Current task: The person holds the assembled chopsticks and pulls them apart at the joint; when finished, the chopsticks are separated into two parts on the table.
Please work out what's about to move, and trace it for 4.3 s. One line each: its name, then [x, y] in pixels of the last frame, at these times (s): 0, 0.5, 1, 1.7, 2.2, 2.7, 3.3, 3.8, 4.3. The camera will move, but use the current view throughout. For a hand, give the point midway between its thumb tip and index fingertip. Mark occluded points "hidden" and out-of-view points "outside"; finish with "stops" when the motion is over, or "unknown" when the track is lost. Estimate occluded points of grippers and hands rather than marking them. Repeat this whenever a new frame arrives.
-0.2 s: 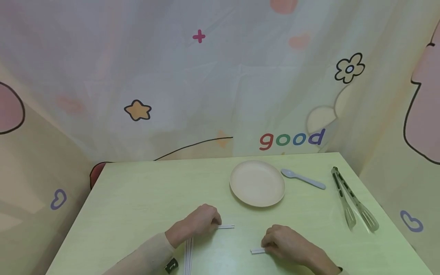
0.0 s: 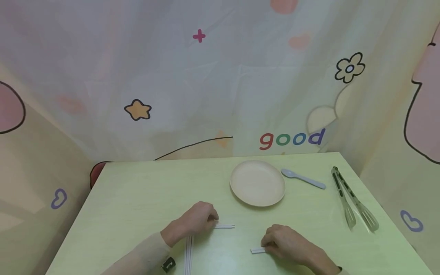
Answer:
white chopstick tip half: [191, 258] [191, 258] [191, 258] [192, 249] [194, 251] [194, 252] [189, 254] [185, 252] [182, 250]
white chopstick handle half: [192, 238] [192, 238] [192, 238] [195, 227] [197, 227] [198, 228] [198, 229] [197, 228] [194, 226]
left hand: [219, 215] [209, 216] [201, 231] [195, 253] [195, 255] [195, 256] [189, 258] [184, 254] [183, 252]

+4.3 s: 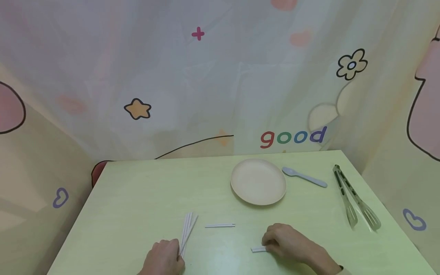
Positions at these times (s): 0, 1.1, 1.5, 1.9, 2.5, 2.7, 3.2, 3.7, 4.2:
white chopstick tip half: [182, 249] [189, 227] [192, 222] [199, 217] [210, 211] [214, 209] [220, 208] [225, 209] [227, 208]
white chopstick handle half: [192, 226] [206, 215] [212, 212] [219, 213] [231, 210] [235, 209] [240, 211] stops
left hand: [183, 251] [187, 226] [192, 220] [196, 214] [206, 206] [209, 205] [216, 205] [222, 204] [224, 204]
right hand: [264, 240] [264, 240] [262, 232] [260, 219] [256, 206] [254, 204] [249, 204] stops

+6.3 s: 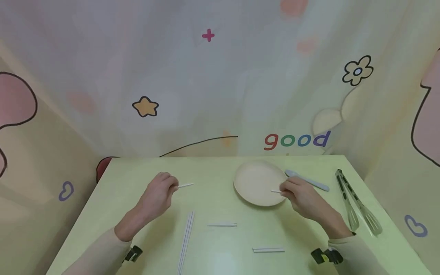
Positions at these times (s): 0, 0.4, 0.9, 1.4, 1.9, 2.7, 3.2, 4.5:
white chopstick tip half: [183, 186] [198, 192] [203, 193] [209, 195] [213, 202] [219, 210] [221, 214] [225, 221]
white chopstick handle half: [278, 192] [265, 199] [267, 206] [265, 216] [263, 226] [261, 239] [261, 243] [262, 246]
left hand: [186, 185] [197, 189] [202, 191] [208, 193] [213, 198] [218, 205] [221, 208] [223, 214]
right hand: [275, 190] [267, 196] [269, 202] [266, 213] [264, 221] [263, 232] [262, 235] [264, 238]

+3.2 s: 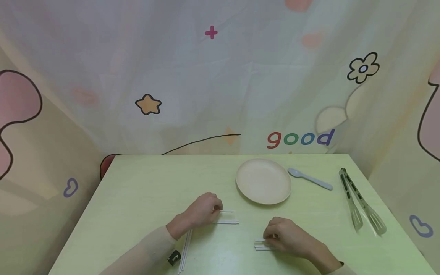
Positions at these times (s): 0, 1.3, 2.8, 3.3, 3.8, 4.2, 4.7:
left hand: [223, 206] [225, 212] [226, 215] [225, 214] [218, 210] [205, 214] [195, 228]

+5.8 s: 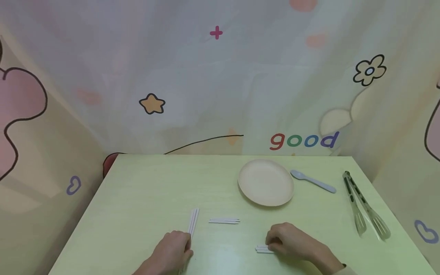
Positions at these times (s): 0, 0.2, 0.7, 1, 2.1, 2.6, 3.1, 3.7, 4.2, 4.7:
white chopstick handle half: [265, 247] [265, 247] [265, 247] [265, 246] [266, 246] [266, 246] [266, 246] [266, 247] [274, 250] [274, 250]
white chopstick tip half: [190, 241] [191, 241] [191, 241] [190, 243] [188, 244] [184, 243] [182, 239] [183, 231] [191, 222] [200, 218]
white chopstick handle half: [195, 222] [195, 223] [197, 222] [196, 221] [202, 223] [201, 223] [202, 222] [205, 219] [213, 214] [225, 214]
left hand: [195, 245] [195, 245] [196, 246] [194, 244] [190, 243] [186, 241] [184, 234] [185, 226] [190, 219] [199, 213]
right hand: [266, 240] [266, 240] [267, 240] [267, 240] [267, 240] [267, 240] [267, 240] [267, 240] [266, 237] [267, 226]

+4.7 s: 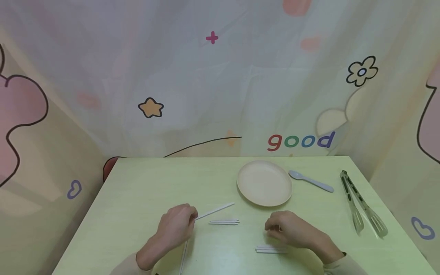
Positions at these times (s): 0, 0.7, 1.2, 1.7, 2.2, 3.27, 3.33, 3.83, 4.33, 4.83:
white chopstick tip half: [199, 218] [210, 212] [216, 208] [222, 209] [226, 208] [229, 207] [229, 207] [227, 205] [192, 191] [206, 198]
white chopstick handle half: [221, 209] [232, 208] [238, 207] [245, 209] [246, 208] [245, 206] [245, 206] [244, 205] [282, 192] [267, 202]
left hand: [199, 214] [206, 207] [211, 204] [216, 203] [222, 203] [226, 203] [226, 203] [224, 201] [194, 188] [205, 195]
right hand: [266, 226] [264, 212] [261, 206] [253, 205] [250, 205] [248, 203] [249, 202] [249, 202] [280, 188] [269, 199]

